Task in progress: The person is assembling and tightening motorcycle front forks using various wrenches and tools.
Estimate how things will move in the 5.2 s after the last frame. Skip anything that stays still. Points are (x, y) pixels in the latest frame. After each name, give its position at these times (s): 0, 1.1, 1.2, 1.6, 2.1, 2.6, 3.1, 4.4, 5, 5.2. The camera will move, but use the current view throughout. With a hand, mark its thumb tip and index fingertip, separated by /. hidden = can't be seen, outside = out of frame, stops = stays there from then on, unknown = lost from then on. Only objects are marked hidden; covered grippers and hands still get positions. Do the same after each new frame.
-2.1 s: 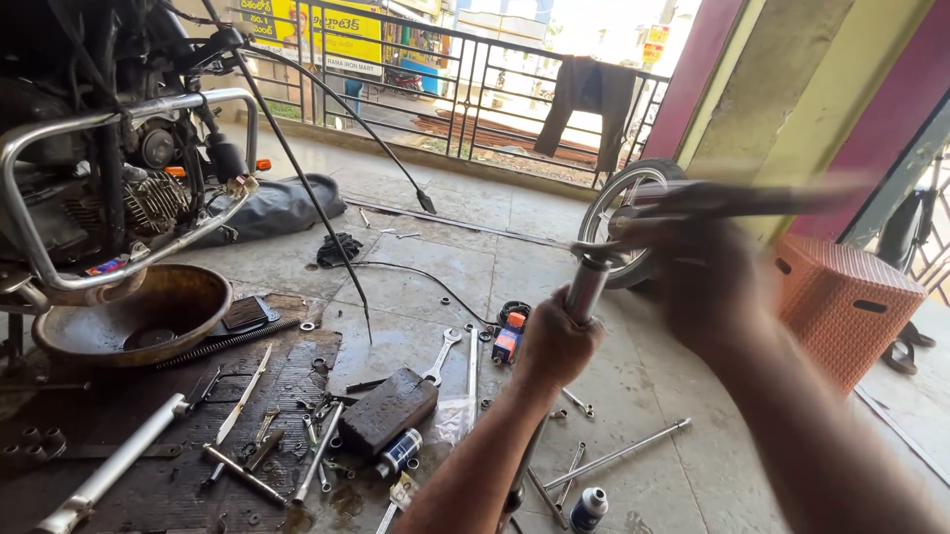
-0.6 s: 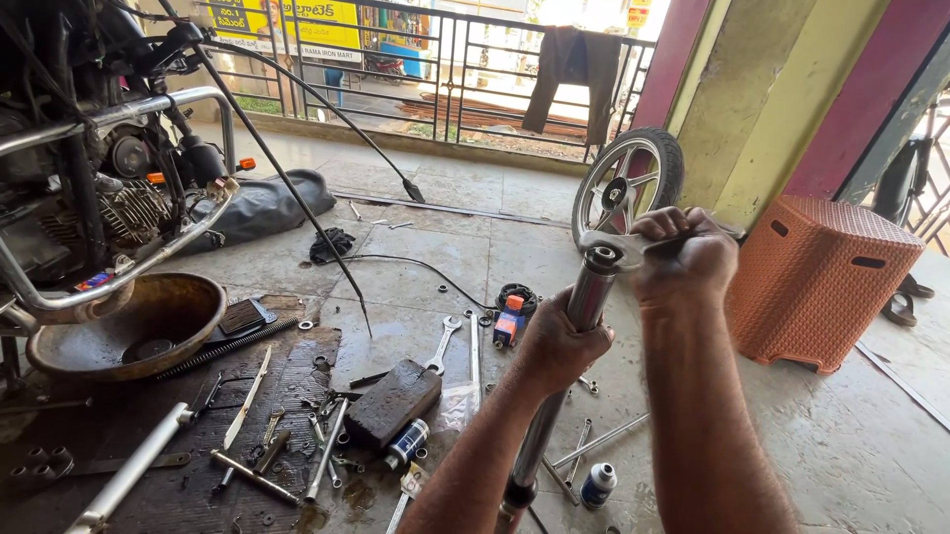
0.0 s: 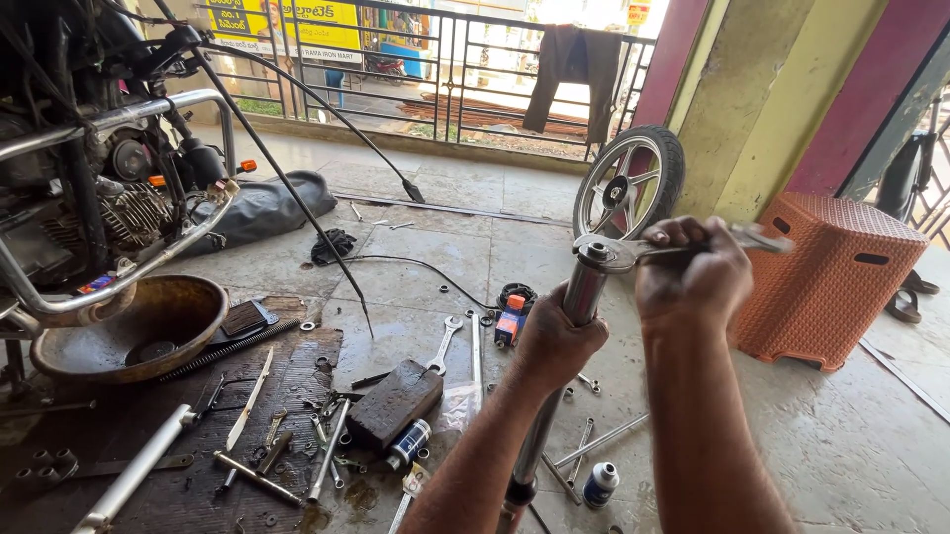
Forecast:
assembled front fork leg: (548, 403) (619, 348) (606, 317) (608, 309) (605, 315) (572, 291) (612, 342) (561, 269) (564, 336) (573, 351)
large open-end wrench: (683, 249) (736, 276) (760, 287) (506, 201) (691, 263) (733, 288) (621, 208) (618, 265) (682, 259) (699, 271)
left hand: (602, 325)/(596, 309) (640, 351)/(640, 328) (623, 326)/(621, 308) (623, 313)/(616, 286) (621, 325)/(620, 300) (587, 302)/(579, 271) (630, 350)/(631, 325) (572, 286)/(572, 266) (595, 330)/(591, 299) (601, 338)/(600, 309)
right hand: (721, 231)/(717, 236) (765, 248)/(762, 247) (808, 280)/(807, 280) (490, 209)/(503, 216) (704, 222)/(705, 227) (735, 281)/(736, 279) (580, 166)/(569, 151) (588, 272)/(585, 263) (720, 225)/(714, 221) (750, 250)/(754, 234)

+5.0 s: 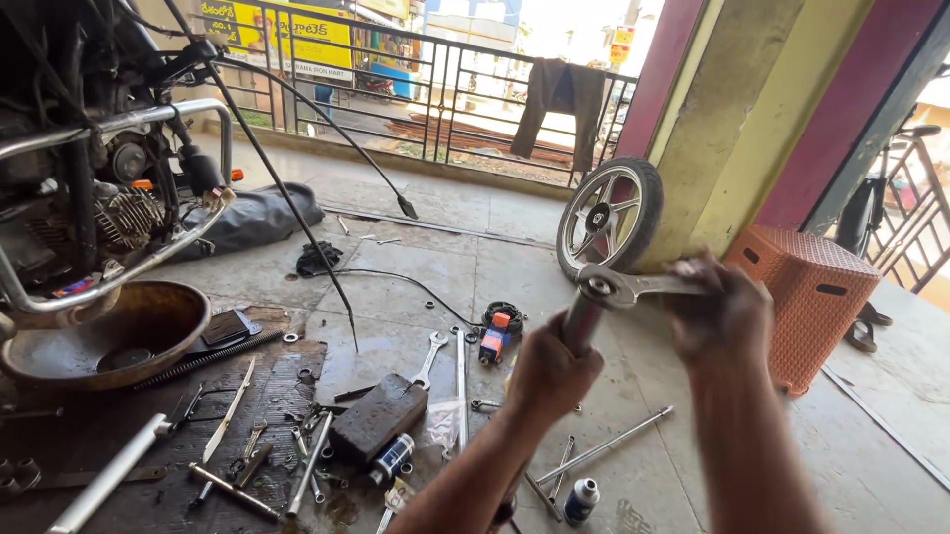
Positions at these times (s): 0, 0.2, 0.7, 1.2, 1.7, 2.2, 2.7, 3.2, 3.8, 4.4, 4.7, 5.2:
assembled front fork leg: (564, 356) (573, 370) (522, 398) (546, 334) (582, 352) (581, 349) (554, 419) (523, 423) (494, 400) (516, 393) (546, 381) (523, 350)
large open-end wrench: (675, 285) (693, 297) (676, 318) (718, 341) (784, 338) (743, 346) (738, 339) (711, 332) outside outside outside outside
left hand: (594, 350)/(590, 321) (600, 358)/(599, 331) (555, 315)/(552, 295) (572, 310)/(548, 308) (615, 347)/(595, 344) (607, 338)/(582, 333) (622, 368)/(597, 370) (596, 333)/(588, 336) (543, 277)/(529, 288) (513, 265)/(533, 302) (551, 251)/(559, 279) (549, 225)/(555, 255)
right hand: (711, 254)/(705, 250) (738, 278)/(742, 263) (699, 316)/(710, 305) (807, 355)/(779, 323) (912, 349)/(908, 321) (868, 364)/(846, 337) (852, 333)/(829, 308) (807, 314)/(758, 346) unknown

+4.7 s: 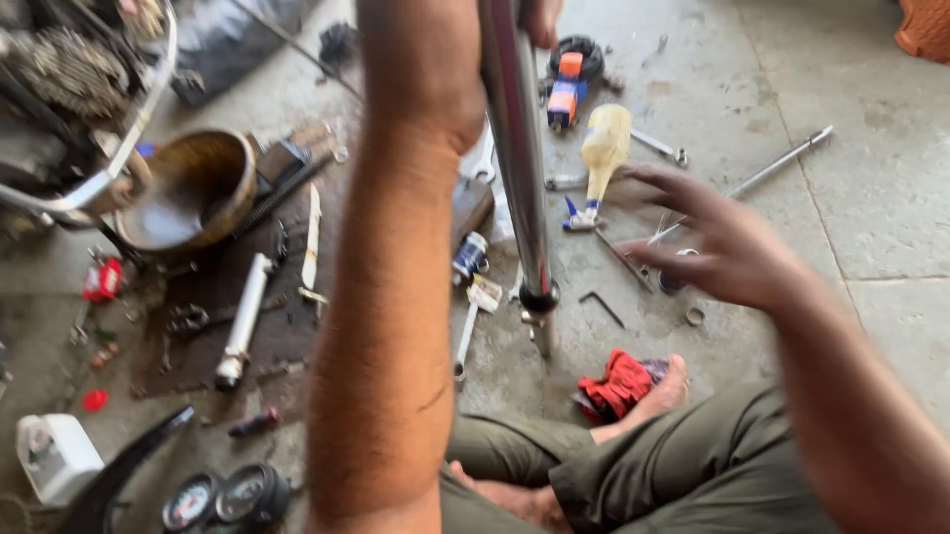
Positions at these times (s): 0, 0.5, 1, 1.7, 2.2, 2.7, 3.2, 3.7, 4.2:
assembled front fork leg: (525, 200) (497, 146) (511, 195) (522, 227) (520, 214) (527, 187) (501, 179) (503, 183) (516, 177)
large open-end wrench: (825, 391) (799, 383) stops
red rag: (620, 386) (620, 386) (620, 386) (620, 386) (620, 386) (589, 392) (618, 233) (503, 288) (508, 171)
right hand: (631, 250)/(638, 183) (455, 113)/(463, 76) (478, 135)/(485, 114) (495, 156)/(501, 148) (485, 134)/(496, 137) (601, 407)/(600, 396) (639, 267)/(590, 220) (492, 287)/(494, 267) (485, 216)/(531, 101)

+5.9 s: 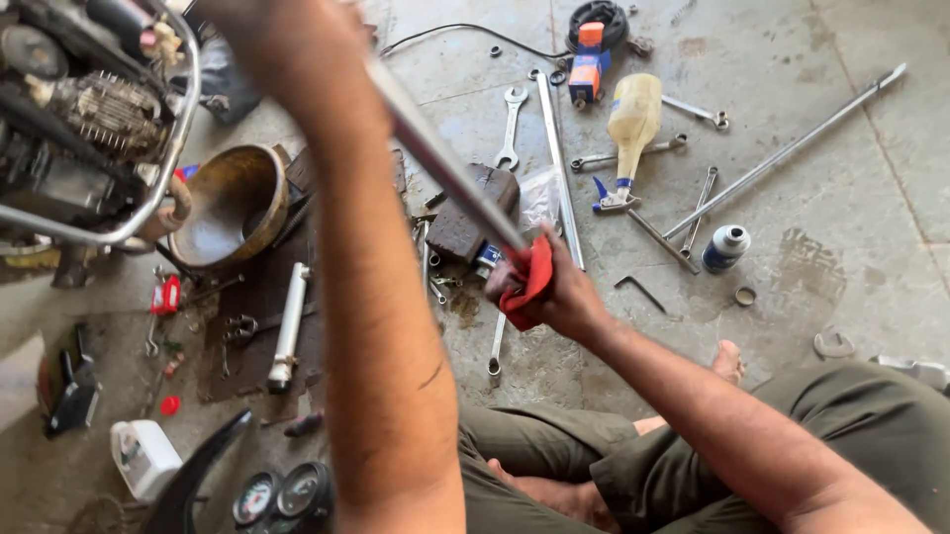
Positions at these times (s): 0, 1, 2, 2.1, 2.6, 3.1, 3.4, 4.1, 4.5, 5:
assembled front fork leg: (453, 175) (456, 177) (404, 207) (412, 202) (431, 179) (455, 200) (470, 199) (430, 210) (425, 218) (431, 237)
red rag: (524, 282) (565, 306) (527, 327) (525, 329) (525, 336) (545, 293) (552, 297) (535, 297) (529, 293) (573, 319)
right hand: (518, 303)/(546, 227) (549, 314)/(549, 225) (507, 355)/(549, 305) (504, 362)/(545, 312) (540, 312)/(539, 297) (537, 297)/(569, 251) (549, 312)/(578, 279) (548, 305)/(562, 272) (537, 308)/(555, 278) (557, 320)/(567, 308)

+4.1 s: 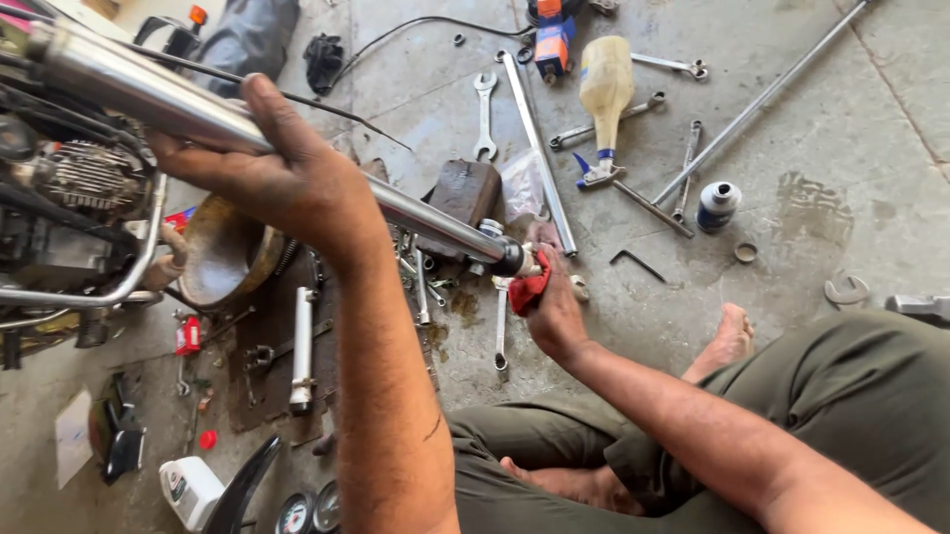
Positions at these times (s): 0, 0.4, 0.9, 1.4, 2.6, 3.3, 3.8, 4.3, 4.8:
assembled front fork leg: (408, 212) (411, 219) (407, 240) (337, 340) (782, 206) (777, 199) (789, 184) stops
red rag: (531, 279) (526, 276) (580, 295) (619, 311) (658, 344) stops
small metal bushing ring: hidden hidden hidden hidden hidden hidden hidden (522, 328) (572, 376)
left hand: (252, 97)/(159, 119) (257, 103)/(198, 101) (328, 166)/(295, 171) (382, 303)/(378, 316) (725, 310)/(720, 290) (635, 332)/(614, 302) (481, 345)/(472, 337) (492, 330)/(487, 329) (502, 340)/(496, 334)
right hand: (541, 285)/(549, 250) (530, 290)/(544, 257) (560, 298)/(570, 284) (566, 298)/(570, 260) (858, 188)/(846, 185) (824, 203)/(814, 190) (847, 219)/(828, 192) (604, 233)/(618, 224) (562, 244)/(580, 237)

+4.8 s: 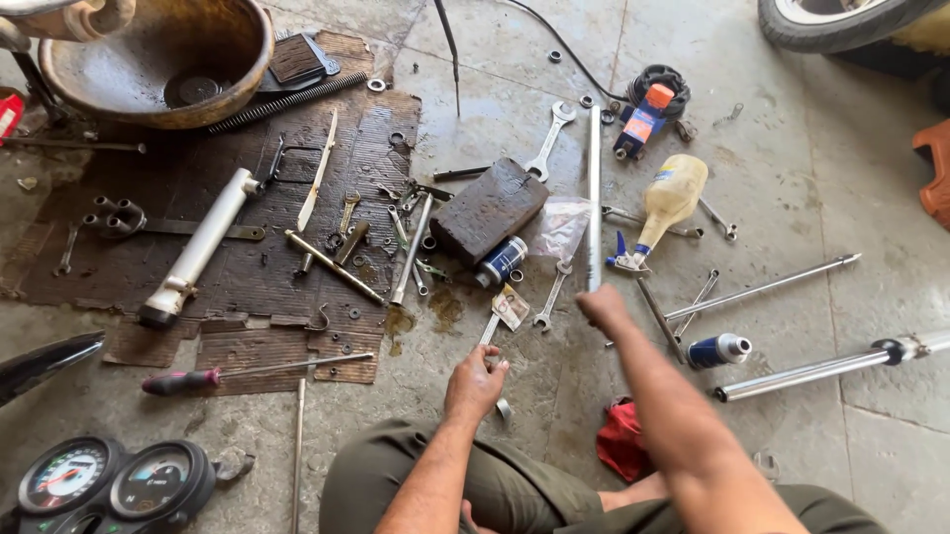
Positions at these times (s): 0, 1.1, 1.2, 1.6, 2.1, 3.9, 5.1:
red rag: (623, 441) (623, 441) (623, 441) (630, 402) hidden (594, 348) (691, 343)
chrome fork inner tube: (594, 200) (724, 335) (674, 341) (649, 297) (663, 330) (636, 255) (674, 289)
left hand: (506, 363)/(494, 351) (920, 323)/(911, 200) (876, 296)/(887, 194) (884, 174)/(869, 129) outside (936, 187)/(877, 170) outside/(918, 172)
right hand: (578, 294)/(593, 297) (890, 307)/(904, 249) (856, 307)/(863, 256) (638, 411)/(631, 403) (679, 286)/(692, 220) (569, 353)/(594, 334) (678, 326)/(665, 288)

